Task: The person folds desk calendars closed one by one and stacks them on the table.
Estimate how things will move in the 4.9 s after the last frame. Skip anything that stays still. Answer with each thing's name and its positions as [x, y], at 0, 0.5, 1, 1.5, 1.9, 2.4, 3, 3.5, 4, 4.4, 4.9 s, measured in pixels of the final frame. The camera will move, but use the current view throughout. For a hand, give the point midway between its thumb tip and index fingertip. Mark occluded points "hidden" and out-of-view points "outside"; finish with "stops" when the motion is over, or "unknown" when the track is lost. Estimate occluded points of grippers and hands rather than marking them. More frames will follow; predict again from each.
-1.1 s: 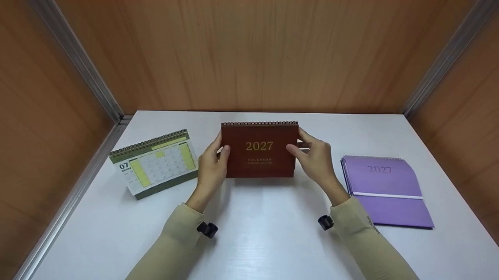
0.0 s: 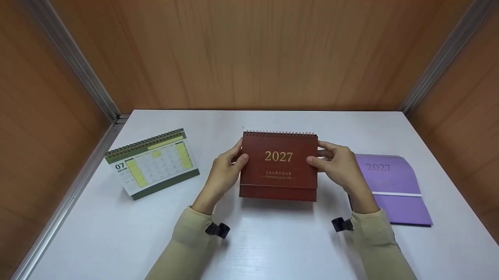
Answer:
dark red desk calendar: [279, 166] [279, 171] [279, 172] [278, 173] [278, 175] [277, 177] [277, 180] stops
left hand: [242, 145] [244, 150] [244, 151] [244, 153] [244, 155] [246, 157] [245, 161] stops
right hand: [308, 150] [308, 154] [307, 152] [305, 152] [303, 155] [302, 159] [300, 163] stops

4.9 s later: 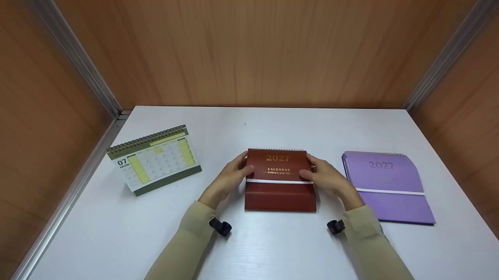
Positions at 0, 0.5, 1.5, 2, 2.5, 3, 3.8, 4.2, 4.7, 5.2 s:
left hand: [247, 158] [246, 155] [253, 149] unknown
right hand: [300, 162] [302, 159] [289, 148] [282, 154] [281, 159] unknown

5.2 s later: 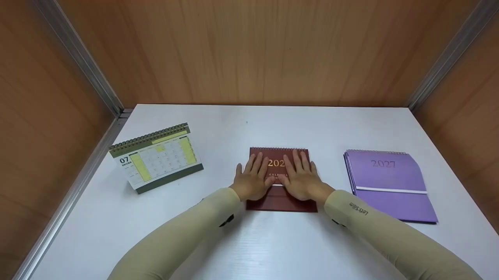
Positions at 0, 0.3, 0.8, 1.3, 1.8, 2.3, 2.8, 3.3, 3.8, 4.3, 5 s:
dark red desk calendar: [279, 179] [279, 179] [280, 179] [281, 179] [281, 179] [281, 179] [281, 179] [281, 179] [280, 177] [281, 174] [285, 169]
right hand: [278, 165] [278, 164] [280, 165] [300, 149] [315, 159] [315, 164] [313, 165] [310, 165] [308, 167] [306, 162] [311, 158]

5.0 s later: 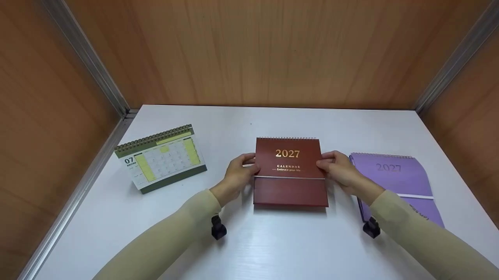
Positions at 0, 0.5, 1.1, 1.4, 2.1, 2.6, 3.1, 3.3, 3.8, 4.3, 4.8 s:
dark red desk calendar: [289, 172] [305, 168] [335, 170] [348, 174] [371, 180] [384, 185] [394, 187] stops
left hand: [255, 160] [269, 157] [297, 159] [309, 161] [332, 169] [344, 173] [354, 177] [357, 178] [360, 180] [361, 182] [367, 189]
right hand: [315, 160] [330, 157] [359, 161] [372, 162] [394, 171] [406, 173] [419, 174] stops

